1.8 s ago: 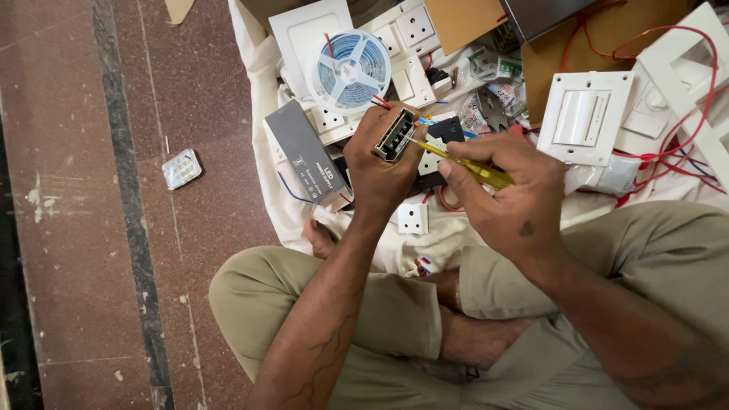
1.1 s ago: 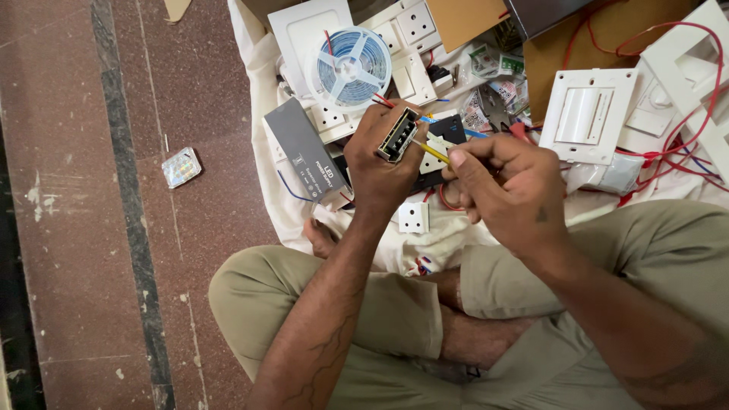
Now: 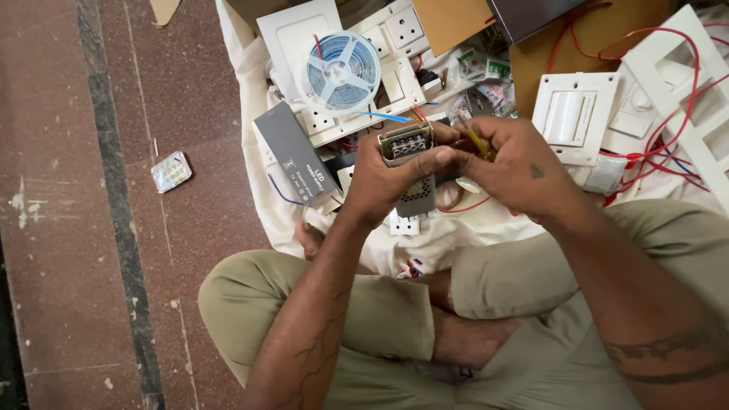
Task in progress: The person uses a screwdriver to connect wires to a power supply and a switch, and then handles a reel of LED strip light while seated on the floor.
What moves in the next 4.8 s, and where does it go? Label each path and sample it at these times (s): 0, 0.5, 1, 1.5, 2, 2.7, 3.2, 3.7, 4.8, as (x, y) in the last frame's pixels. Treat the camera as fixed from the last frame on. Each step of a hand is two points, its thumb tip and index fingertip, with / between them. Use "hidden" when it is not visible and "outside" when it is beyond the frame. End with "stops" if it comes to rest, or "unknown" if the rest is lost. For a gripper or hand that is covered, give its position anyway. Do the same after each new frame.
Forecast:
perforated metal power supply: (411, 171) (399, 162) (413, 188) (416, 204) stops
yellow screwdriver: (478, 141) (516, 122) (528, 109) (529, 118) (526, 118) (515, 129) (531, 124) (522, 120) (501, 140)
short LED strip with red and blue wires: (412, 114) (449, 124) (475, 133) (471, 130) (467, 135) (517, 87) (471, 66) (484, 60) (463, 75)
left hand: (448, 154)/(448, 137) (434, 137)/(420, 106) (456, 191)/(456, 155) (407, 131)/(458, 143) (398, 122)/(466, 154) (429, 136)/(455, 164) (445, 152)/(460, 151) (428, 127)/(462, 158) (421, 128)/(457, 176)
right hand: (442, 156)/(446, 154) (471, 132)/(468, 129) (493, 123)/(490, 123) (485, 124)/(482, 123) (483, 132)/(486, 133) (471, 138)/(472, 129) (471, 122)/(471, 125) (469, 137)/(470, 131) (454, 158)/(460, 154)

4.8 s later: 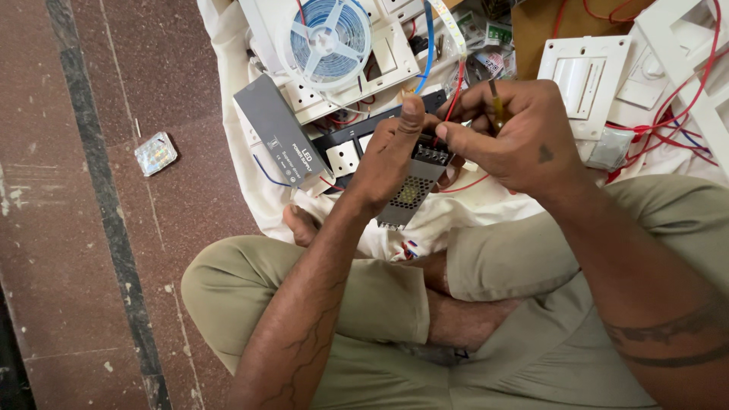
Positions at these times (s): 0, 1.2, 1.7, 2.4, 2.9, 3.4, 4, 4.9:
yellow screwdriver: (498, 108) (495, 127) (489, 136) (497, 120) (478, 112) (474, 109) (476, 106) (485, 99)
short LED strip with red and blue wires: (452, 32) (432, 45) (407, 58) (444, 34) (438, 40) (439, 43) (441, 44) (439, 33)
left hand: (409, 99)/(451, 150) (413, 118)/(457, 145) (417, 118)/(453, 152) (399, 103)/(452, 119) (414, 101)/(442, 130) (414, 99)/(449, 94) (412, 104)/(445, 95) (416, 99)/(444, 93)
right hand: (447, 130)/(454, 126) (444, 143)/(444, 121) (441, 139)/(429, 120) (443, 129)/(441, 108) (433, 126)/(429, 125) (436, 122)/(435, 117) (434, 132)/(429, 124) (436, 124)/(446, 113)

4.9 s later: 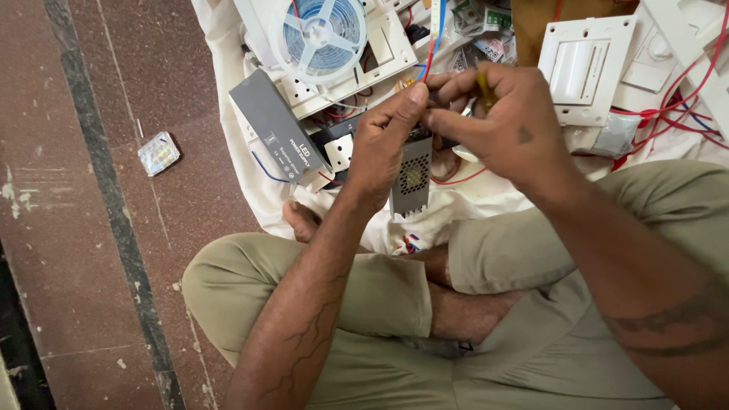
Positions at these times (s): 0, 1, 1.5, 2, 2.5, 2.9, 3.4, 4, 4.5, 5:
perforated metal power supply: (412, 169) (393, 153) (392, 154) (389, 151) (390, 147) (392, 140) (388, 140) (392, 143) (391, 156) (383, 152)
yellow screwdriver: (485, 89) (446, 134) (444, 142) (436, 135) (438, 137) (428, 139) (429, 138) (423, 137) (424, 133) (411, 130)
short LED strip with red and blue wires: (436, 23) (386, 13) (382, 15) (391, 15) (400, 6) (405, 1) (394, 7) (404, 4) (395, 8) (390, 8)
left hand: (414, 91)/(444, 85) (370, 74)/(398, 96) (368, 76)/(394, 98) (378, 76)/(398, 98) (383, 79)/(401, 93) (388, 80)/(402, 97) (380, 78)/(397, 95) (387, 80)/(402, 101) (375, 77)/(401, 102) (348, 74)/(397, 79)
right hand: (435, 117)/(445, 105) (422, 141)/(436, 118) (415, 147)/(429, 126) (415, 142)/(437, 128) (417, 143)/(430, 152) (418, 130)/(425, 145) (416, 149)/(431, 132) (426, 130)/(431, 164) (409, 146)/(427, 124) (403, 151)/(418, 123)

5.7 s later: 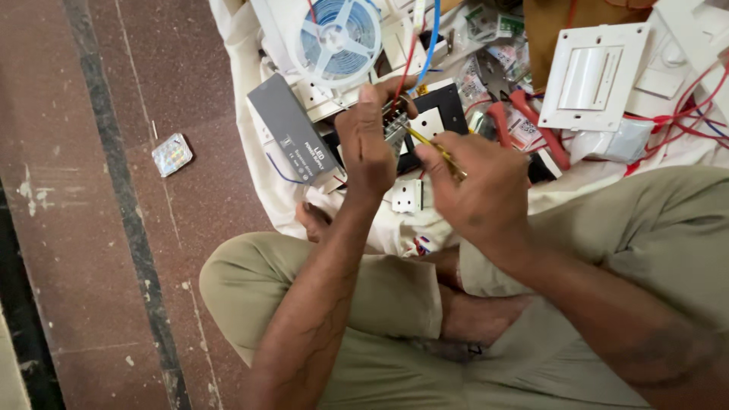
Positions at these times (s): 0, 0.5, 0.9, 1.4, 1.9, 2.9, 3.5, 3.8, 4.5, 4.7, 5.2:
perforated metal power supply: (394, 134) (394, 133) (393, 136) (402, 135) (395, 153) (393, 155) (393, 145) (391, 134) (385, 119) (380, 122) (388, 128)
yellow screwdriver: (440, 153) (424, 142) (441, 153) (434, 147) (447, 150) (429, 148) (436, 150) (443, 147) (425, 147) (436, 161) (417, 158)
short LED strip with red and blue wires: (420, 16) (431, 18) (428, 25) (456, 22) (415, 14) (397, 12) (400, 7) (404, 5) (417, 8) (408, 7) (437, 22)
left hand: (363, 89)/(410, 83) (367, 91)/(408, 81) (373, 91)/(417, 96) (391, 97)/(427, 101) (373, 80)/(418, 88) (381, 86)/(413, 102) (368, 91)/(412, 82) (364, 95)/(400, 55) (361, 109)/(393, 57) (350, 111)/(390, 64) (363, 117)/(405, 82)
right hand: (423, 151)/(437, 145) (423, 148)/(435, 152) (420, 155)/(430, 156) (440, 148)/(437, 167) (421, 155)/(437, 142) (417, 155)/(428, 139) (416, 161)/(437, 137) (421, 162)/(449, 135) (436, 143)/(432, 148) (417, 165)/(441, 147) (418, 161)/(434, 171)

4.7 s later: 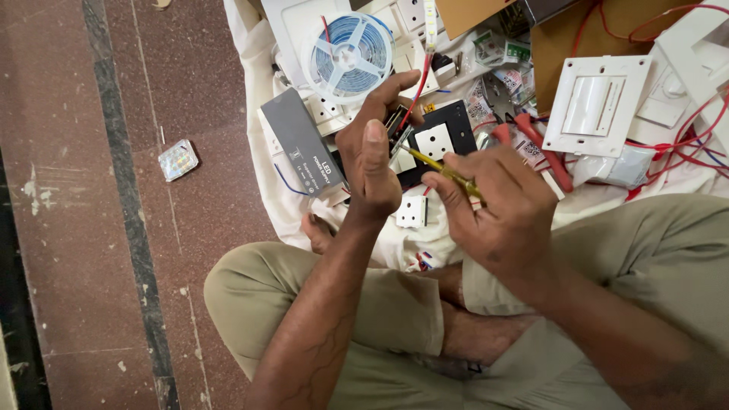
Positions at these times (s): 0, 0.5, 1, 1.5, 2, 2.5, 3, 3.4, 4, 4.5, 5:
perforated metal power supply: (398, 134) (404, 140) (400, 142) (400, 137) (398, 164) (392, 148) (388, 143) (387, 143) (398, 148) (401, 165) (410, 185)
yellow screwdriver: (449, 174) (429, 171) (429, 167) (417, 164) (436, 172) (444, 180) (441, 176) (427, 178) (420, 170) (445, 175) (461, 180)
short LED strip with red and blue wires: (431, 28) (457, 44) (442, 39) (442, 38) (418, 35) (430, 37) (430, 39) (422, 40) (451, 39) (465, 47) (396, 15)
left hand: (371, 123)/(408, 80) (382, 129)/(422, 98) (375, 121)/(416, 95) (375, 120)/(410, 84) (349, 108)/(413, 93) (357, 114)/(412, 104) (357, 125)/(403, 114) (352, 128)/(397, 116) (374, 124)/(406, 122) (378, 86)/(419, 125) (320, 86)/(418, 104)
right hand: (430, 177)/(454, 161) (430, 173)/(444, 184) (425, 174)/(441, 161) (428, 170)/(421, 189) (420, 184)/(438, 157) (424, 185)/(442, 162) (420, 182)/(435, 163) (415, 182)/(422, 163) (433, 171)/(439, 203) (460, 198)/(457, 195) (428, 209)/(422, 188)

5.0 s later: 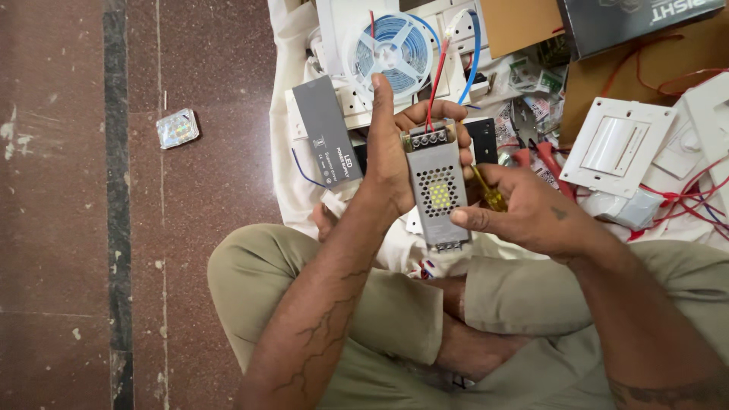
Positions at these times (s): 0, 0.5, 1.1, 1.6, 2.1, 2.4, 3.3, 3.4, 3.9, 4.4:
perforated metal power supply: (439, 189) (457, 177) (463, 181) (467, 179) (478, 179) (478, 181) (472, 173) (471, 175) (476, 178) (503, 139)
yellow screwdriver: (489, 191) (495, 172) (499, 177) (502, 174) (509, 172) (510, 173) (507, 166) (506, 166) (515, 170) (542, 135)
short LED strip with red and blue wires: (458, 25) (451, 39) (430, 51) (428, 41) (443, 38) (431, 44) (388, 53) (376, 57) (387, 40) (476, 18)
left hand: (369, 78)/(459, 113) (441, 99)/(449, 109) (427, 89)/(434, 101) (422, 87)/(432, 74) (443, 104)/(447, 89) (446, 108)/(456, 96) (433, 92)/(435, 88) (423, 77)/(428, 93) (411, 75)/(411, 69) (364, 72)/(337, 61)
right hand: (455, 214)/(446, 194) (458, 196)/(461, 191) (468, 206)/(462, 188) (477, 199)/(476, 193) (492, 196)/(478, 183) (492, 200)/(481, 191) (489, 194)/(477, 179) (489, 196)/(475, 179) (488, 199)/(489, 184) (513, 148)/(513, 154)

